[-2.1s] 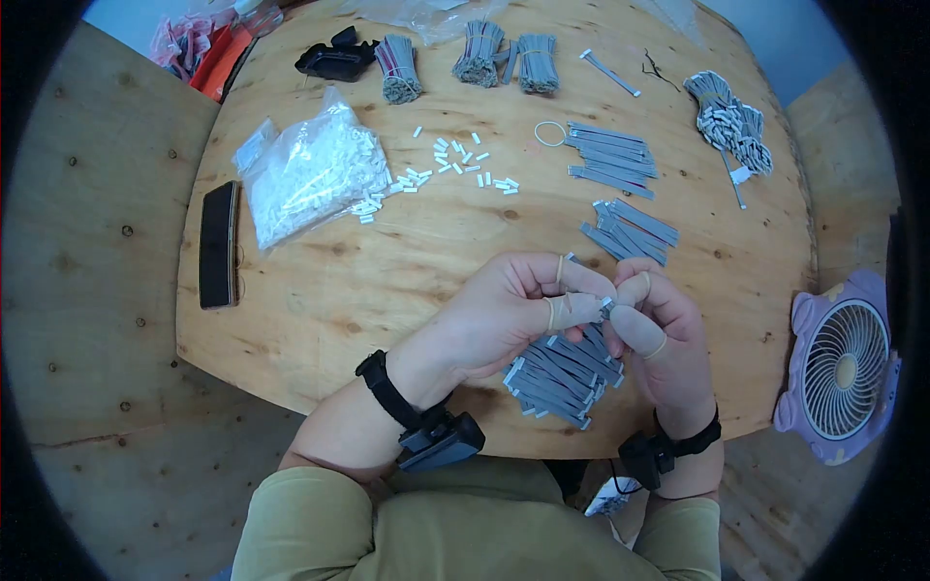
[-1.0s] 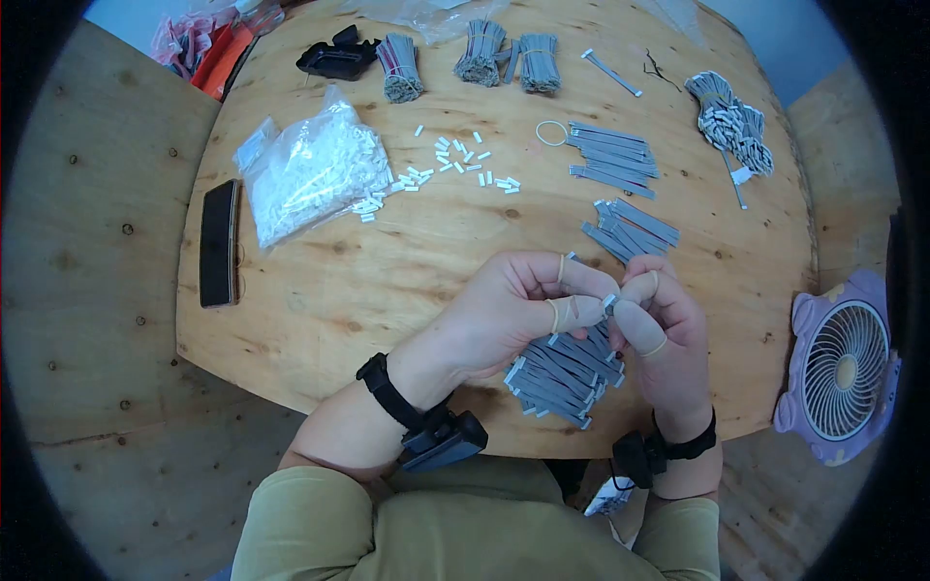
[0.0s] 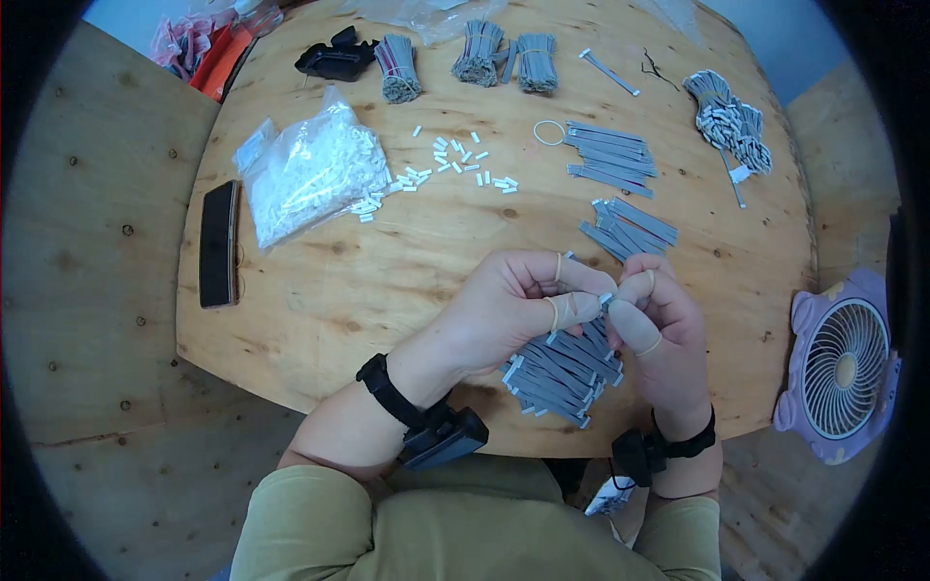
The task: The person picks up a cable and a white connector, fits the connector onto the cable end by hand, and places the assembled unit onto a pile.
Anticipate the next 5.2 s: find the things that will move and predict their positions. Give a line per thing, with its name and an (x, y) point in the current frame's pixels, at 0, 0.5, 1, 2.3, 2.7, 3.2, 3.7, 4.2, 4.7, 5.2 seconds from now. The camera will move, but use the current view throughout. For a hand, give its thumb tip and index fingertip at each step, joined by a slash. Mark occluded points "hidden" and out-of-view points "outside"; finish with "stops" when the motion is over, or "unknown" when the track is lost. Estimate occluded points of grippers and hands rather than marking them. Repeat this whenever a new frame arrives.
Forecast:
grey flat ribbon cable: (606, 314) (606, 314) (611, 314) (606, 304) (638, 267) (660, 293) (642, 295) (637, 300) (623, 294) (609, 310)
small white plastic connector: (604, 298) (604, 298) (608, 299) hidden hidden (646, 339) (634, 339) (635, 348) hidden hidden
left hand: (594, 307)/(614, 288) (593, 306)/(610, 288) (595, 307)/(610, 291) (590, 297)/(593, 291) (585, 284)/(579, 279) (523, 221)/(516, 213) (512, 196)/(504, 188) (568, 268)/(581, 253) (589, 295)/(595, 294) (589, 297)/(595, 302)
right hand: (619, 311)/(623, 314) (618, 314)/(622, 316) (625, 311)/(627, 313) (603, 313)/(606, 307) (673, 267)/(671, 254) (676, 270)/(681, 264) (644, 275)/(649, 269) (634, 290)/(637, 284) (632, 304)/(631, 294) (614, 318)/(612, 316)

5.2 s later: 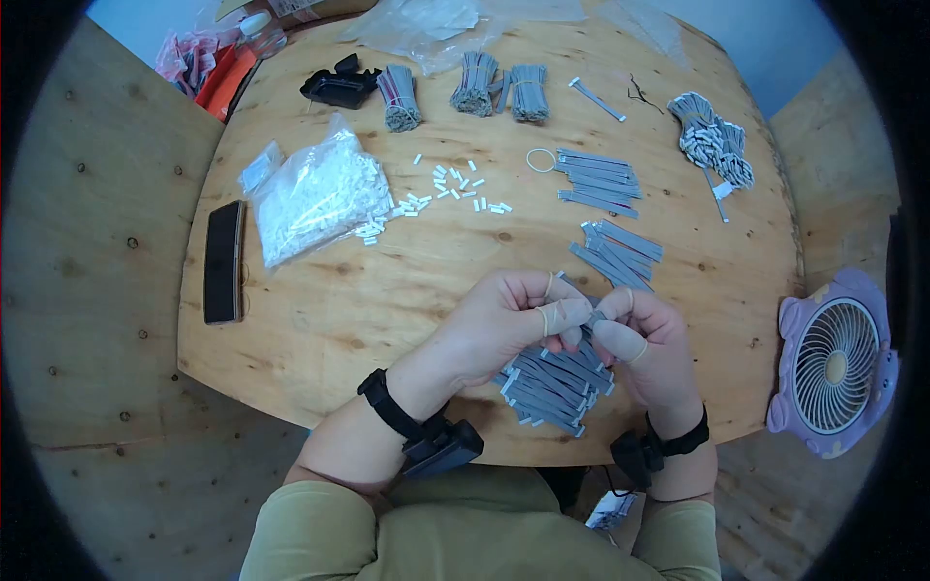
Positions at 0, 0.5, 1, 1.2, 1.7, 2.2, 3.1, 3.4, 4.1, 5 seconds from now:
grey flat ribbon cable: (597, 321) (595, 325) (597, 321) (599, 320) (599, 325) (601, 312) (600, 322) (600, 328) (600, 342) (596, 327)
small white plastic connector: hidden hidden hidden hidden hidden hidden (592, 318) (591, 324) (590, 339) (589, 323)
left hand: (579, 309)/(584, 314) (574, 310)/(583, 314) (586, 313)/(591, 314) (586, 312)/(593, 310) (581, 307)/(592, 313) (586, 304)/(592, 305) (576, 308)/(590, 300) (577, 314)/(590, 306) (583, 329)/(593, 321) (580, 331)/(591, 308)
right hand: (602, 328)/(601, 326) (603, 331)/(602, 330) (605, 328)/(603, 326) (606, 329)/(603, 326) (606, 333)/(605, 332) (602, 323)/(599, 313) (611, 331)/(611, 327) (608, 339)/(610, 334) (608, 350)/(608, 342) (600, 336)/(604, 336)

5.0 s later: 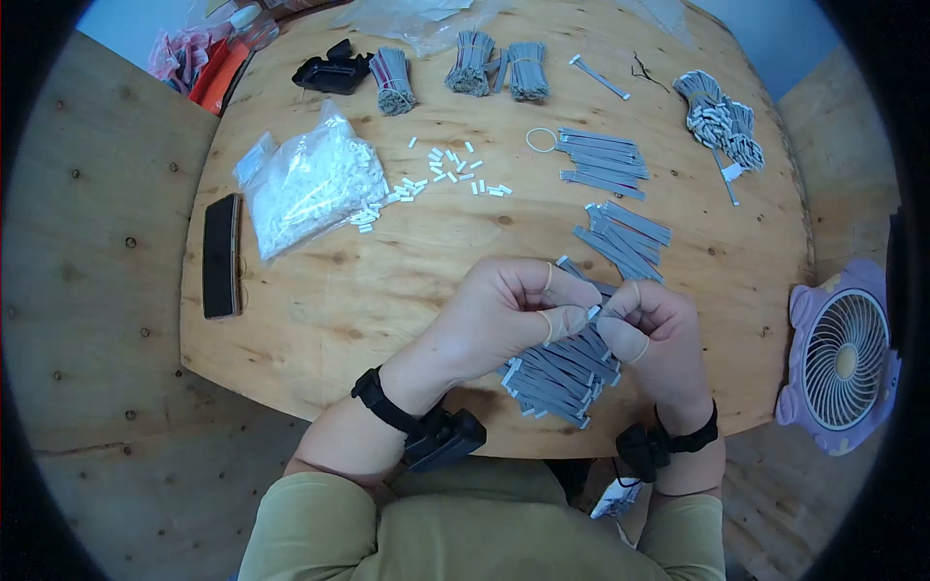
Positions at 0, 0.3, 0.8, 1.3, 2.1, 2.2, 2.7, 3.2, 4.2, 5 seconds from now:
small white plastic connector: (593, 312) (595, 305) (595, 301) (596, 297) (597, 292) (598, 292) (599, 293) (598, 298) hidden (596, 295)
left hand: (582, 321)/(595, 297) (584, 314)/(596, 290) (587, 312)/(598, 287) (583, 308)/(594, 284) (585, 304)/(595, 285) (585, 303)/(595, 283) (585, 306)/(594, 284) (584, 311)/(598, 289) (589, 296)/(595, 292) (580, 298)/(595, 287)
right hand: (605, 326)/(609, 326) (606, 321)/(610, 321) (607, 319)/(610, 317) (609, 314)/(610, 313) (609, 310)/(605, 308) (609, 309)/(604, 307) (607, 313)/(601, 308) (605, 314)/(602, 312) (609, 313)/(608, 312) (616, 317)/(620, 317)

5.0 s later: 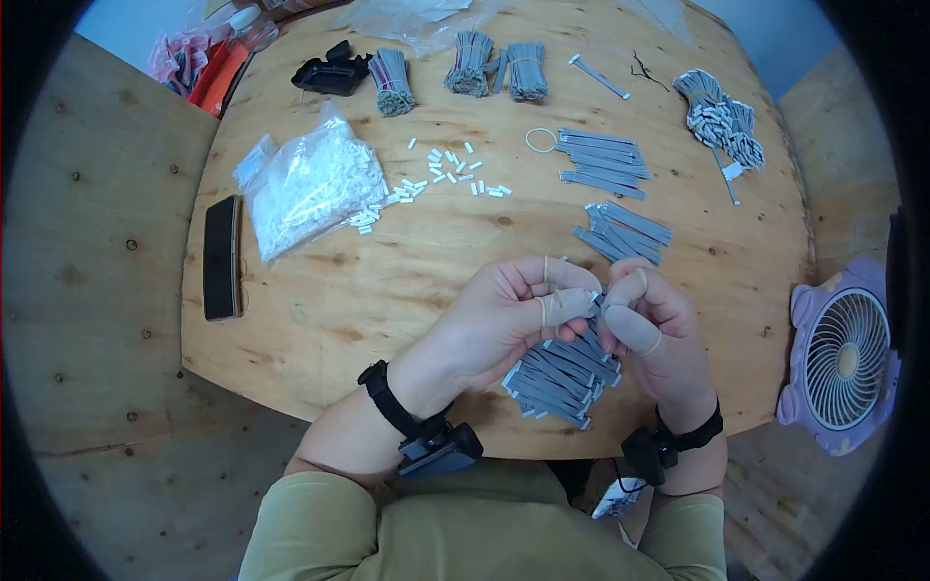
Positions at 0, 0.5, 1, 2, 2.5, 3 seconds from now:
left hand: (580, 299)/(594, 288) (586, 308)/(603, 294) (588, 308)/(604, 294) (585, 318)/(599, 297) (590, 313)/(600, 300) (568, 293)/(557, 283)

